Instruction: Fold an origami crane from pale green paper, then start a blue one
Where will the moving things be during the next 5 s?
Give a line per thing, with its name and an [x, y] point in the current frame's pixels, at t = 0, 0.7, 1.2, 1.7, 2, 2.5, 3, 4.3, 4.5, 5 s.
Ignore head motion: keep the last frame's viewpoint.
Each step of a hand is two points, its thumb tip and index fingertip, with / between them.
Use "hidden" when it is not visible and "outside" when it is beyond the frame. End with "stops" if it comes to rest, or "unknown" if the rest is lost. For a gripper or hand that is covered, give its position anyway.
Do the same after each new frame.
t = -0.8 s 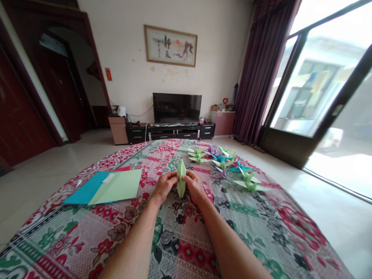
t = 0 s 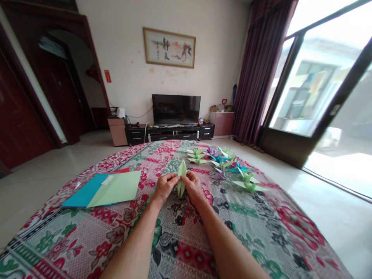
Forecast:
pale green origami paper: [181, 177] [179, 179] [177, 178] [175, 182] [174, 183] [173, 186] [173, 187] [175, 182] [175, 182] [177, 180]
left hand: [180, 177]/[180, 178] [177, 177]/[179, 174] [176, 175]/[176, 174] [175, 174]/[174, 177] [175, 175]/[175, 177] [172, 172]/[172, 175] [169, 170]/[170, 171] [173, 173]/[171, 171] [175, 175]/[173, 172] [178, 179]/[178, 178]
right hand: [182, 176]/[181, 174] [181, 176]/[177, 175] [177, 179]/[177, 177] [175, 182]/[175, 179] [173, 184]/[174, 181] [172, 187]/[173, 185] [171, 188]/[173, 186] [173, 183]/[176, 181] [173, 183]/[175, 181] [176, 180]/[177, 179]

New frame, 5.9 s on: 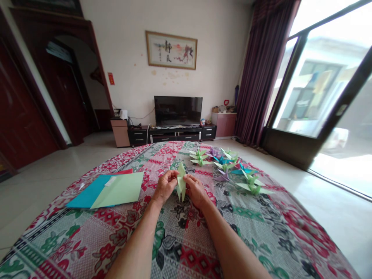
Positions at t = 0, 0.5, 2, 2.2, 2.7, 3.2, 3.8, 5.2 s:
pale green origami paper: [181, 181] [179, 180] [183, 180] [183, 179] [183, 178] [181, 176] [178, 174] [180, 176]

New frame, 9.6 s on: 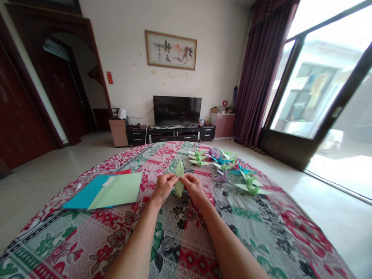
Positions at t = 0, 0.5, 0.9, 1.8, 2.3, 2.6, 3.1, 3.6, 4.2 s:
left hand: [180, 176]/[178, 181] [181, 176]/[179, 181] [181, 176]/[179, 181] [179, 177]/[175, 170] [179, 178]/[179, 173] stops

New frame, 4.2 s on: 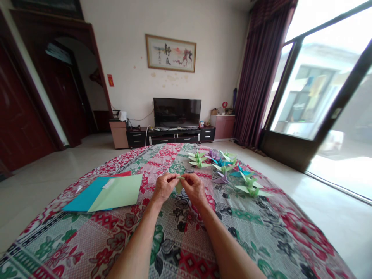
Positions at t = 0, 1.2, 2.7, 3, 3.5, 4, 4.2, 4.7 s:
left hand: [179, 179]/[180, 176] [178, 178]/[180, 178] [180, 180]/[181, 176] [179, 179]/[176, 168] [178, 177]/[179, 179] [179, 179]/[179, 183] [177, 177]/[179, 178] [180, 178]/[180, 178]

